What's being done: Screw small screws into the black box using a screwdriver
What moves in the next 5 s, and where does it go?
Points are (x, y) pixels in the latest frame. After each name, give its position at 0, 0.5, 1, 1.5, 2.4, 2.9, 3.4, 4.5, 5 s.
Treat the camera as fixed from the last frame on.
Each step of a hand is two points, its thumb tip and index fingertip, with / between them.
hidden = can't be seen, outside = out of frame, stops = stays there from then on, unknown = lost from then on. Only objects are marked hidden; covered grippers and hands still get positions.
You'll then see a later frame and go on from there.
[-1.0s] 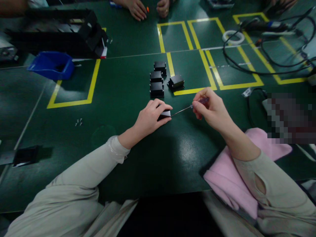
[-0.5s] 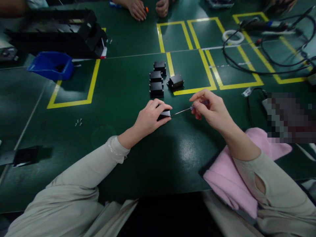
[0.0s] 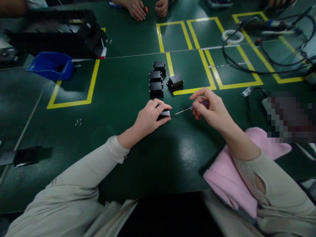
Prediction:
right hand: (190, 104)/(193, 100) (190, 102)/(194, 100) (190, 99)/(195, 101) (191, 98)/(194, 102) (191, 99)/(194, 101) (190, 100)/(194, 100) (192, 98)/(197, 98) stops

